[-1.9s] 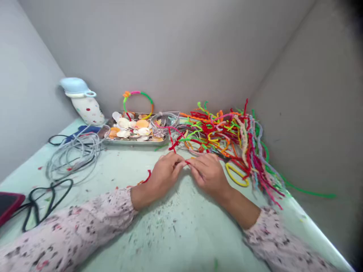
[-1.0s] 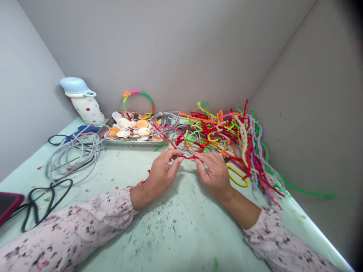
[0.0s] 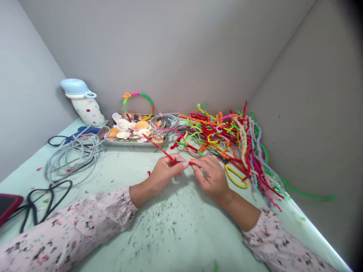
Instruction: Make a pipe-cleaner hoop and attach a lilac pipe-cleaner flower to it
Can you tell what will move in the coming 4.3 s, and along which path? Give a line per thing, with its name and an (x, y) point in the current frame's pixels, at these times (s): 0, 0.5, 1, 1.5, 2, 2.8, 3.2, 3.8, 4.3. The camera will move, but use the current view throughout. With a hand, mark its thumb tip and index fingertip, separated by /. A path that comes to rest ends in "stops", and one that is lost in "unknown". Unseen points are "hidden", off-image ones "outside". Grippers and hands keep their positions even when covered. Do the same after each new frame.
left hand: (189, 164)/(186, 168) (187, 164)/(181, 173) (186, 162)/(180, 171) (181, 165)/(184, 157) (184, 164)/(185, 161) (184, 165)/(183, 165) (185, 166)/(182, 168) stops

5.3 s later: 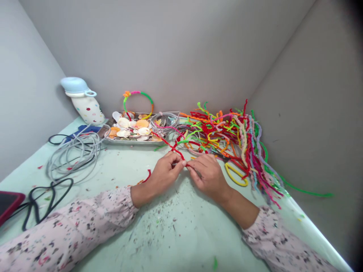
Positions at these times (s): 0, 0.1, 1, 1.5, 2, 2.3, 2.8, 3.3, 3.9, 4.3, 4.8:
left hand: (186, 162)/(183, 169) (185, 162)/(182, 169) (184, 163)/(180, 170) (181, 165)/(185, 161) (182, 165)/(190, 162) (183, 164)/(190, 161) (182, 164)/(189, 162) (182, 163)/(188, 163) (181, 162)/(185, 164) stops

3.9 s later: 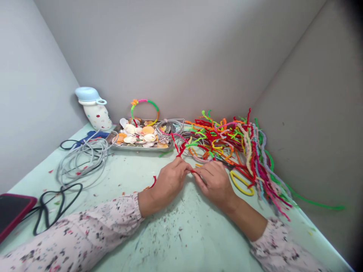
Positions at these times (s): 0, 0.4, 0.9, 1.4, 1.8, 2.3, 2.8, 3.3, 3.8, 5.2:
red pipe cleaner twisted onto a grey strand: (180, 155) (179, 155) (178, 155) (180, 155) (178, 155) (178, 156) (178, 157) (181, 157) (186, 157) (174, 167)
left hand: (187, 170)/(191, 172) (187, 170)/(191, 172) (187, 170)/(190, 174) (189, 170)/(192, 172) (189, 170)/(191, 172) (188, 170)/(191, 173) (187, 171)/(190, 175) (189, 171)/(192, 172) (192, 168)/(190, 164) (192, 168)/(186, 178)

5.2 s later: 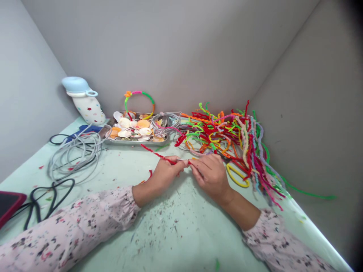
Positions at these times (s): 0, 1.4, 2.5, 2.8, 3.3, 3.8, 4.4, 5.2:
red pipe cleaner twisted onto a grey strand: (170, 161) (172, 165) (177, 155) (178, 154) (179, 155) (186, 153) (185, 153) (184, 156)
left hand: (188, 161)/(182, 171) (185, 164)/(189, 162) (185, 164)/(189, 164) (185, 164)/(186, 165) (185, 165)/(186, 167) (187, 165)/(184, 169) (186, 163)/(183, 170) (186, 164)/(180, 171)

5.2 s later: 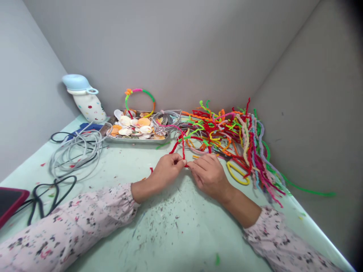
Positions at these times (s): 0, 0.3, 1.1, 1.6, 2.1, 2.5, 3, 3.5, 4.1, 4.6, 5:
left hand: (186, 162)/(181, 169) (186, 159)/(182, 167) (186, 160)/(179, 167) (183, 160)/(187, 158) (184, 161)/(189, 159) (184, 160)/(187, 162) (184, 160)/(187, 161) (184, 160)/(188, 160) (185, 159)/(188, 162) stops

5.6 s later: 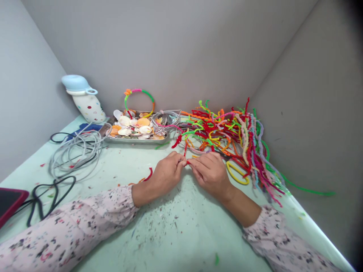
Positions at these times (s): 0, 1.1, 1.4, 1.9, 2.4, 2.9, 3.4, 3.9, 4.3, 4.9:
red pipe cleaner twisted onto a grey strand: (185, 154) (191, 162) (191, 162) (187, 173) (187, 173) (187, 172) (191, 176) (189, 165) (189, 165) (194, 150)
left hand: (184, 161)/(186, 167) (179, 162)/(190, 166) (183, 161)/(189, 159) (186, 161)/(188, 156) (186, 161)/(187, 159) (186, 161)/(186, 160) (185, 161)/(186, 161) (189, 163)/(184, 164) (189, 162)/(187, 161) (186, 161)/(184, 163)
right hand: (193, 166)/(187, 162) (204, 157)/(200, 151) (204, 157)/(200, 152) (195, 163)/(191, 160) (195, 163)/(190, 161) (194, 164)/(190, 162) (194, 163)/(188, 161) (193, 165)/(187, 163) (194, 163)/(188, 161) (193, 164)/(189, 164)

